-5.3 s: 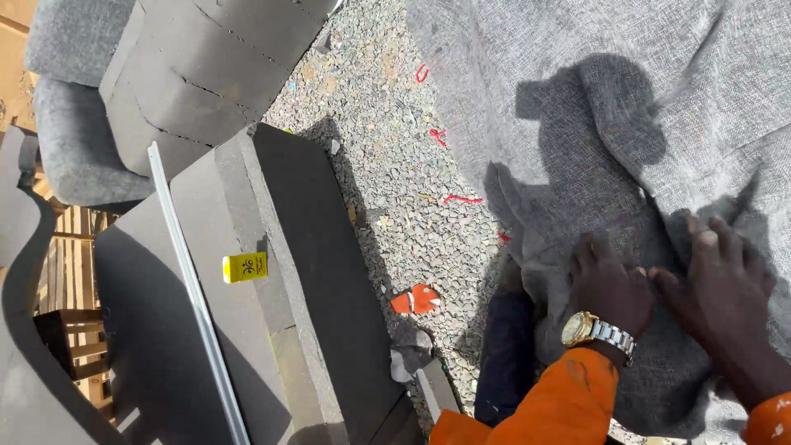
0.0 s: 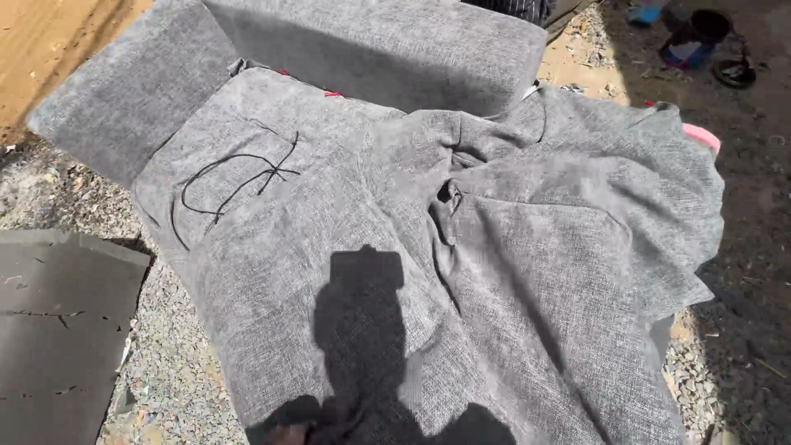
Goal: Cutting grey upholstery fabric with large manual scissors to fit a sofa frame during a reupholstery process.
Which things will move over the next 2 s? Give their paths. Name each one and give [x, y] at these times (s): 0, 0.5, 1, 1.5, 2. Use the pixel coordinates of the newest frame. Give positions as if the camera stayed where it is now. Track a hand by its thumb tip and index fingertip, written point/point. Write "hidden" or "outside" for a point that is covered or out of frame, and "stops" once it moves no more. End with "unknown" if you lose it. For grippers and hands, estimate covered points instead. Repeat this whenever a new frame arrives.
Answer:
grey upholstery fabric cover: [445, 272] [460, 262] [599, 165] [473, 231] [428, 242]
left hand: [304, 431]/[316, 400] [309, 356]/[309, 362] [584, 221]/[539, 133] [450, 396]/[444, 364] [332, 345]/[330, 351]

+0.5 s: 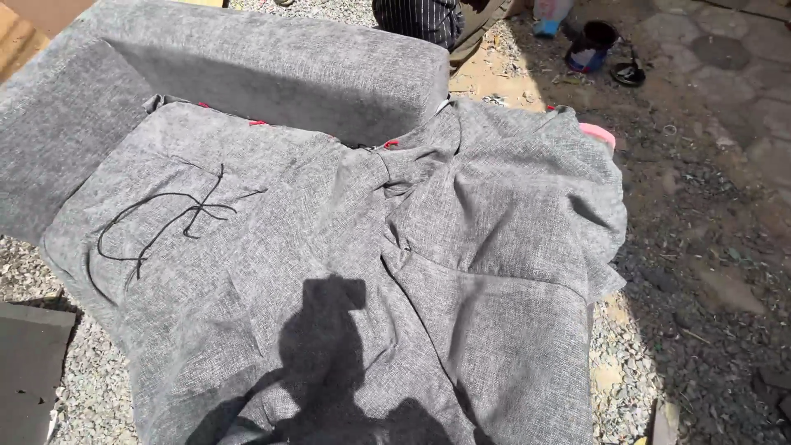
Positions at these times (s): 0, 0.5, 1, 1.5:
grey upholstery fabric cover: [383, 278] [436, 178] [397, 245] [371, 259]
left hand: [226, 401]/[228, 408] [431, 233]/[377, 153] [388, 416]/[382, 384] [279, 380]/[278, 388]

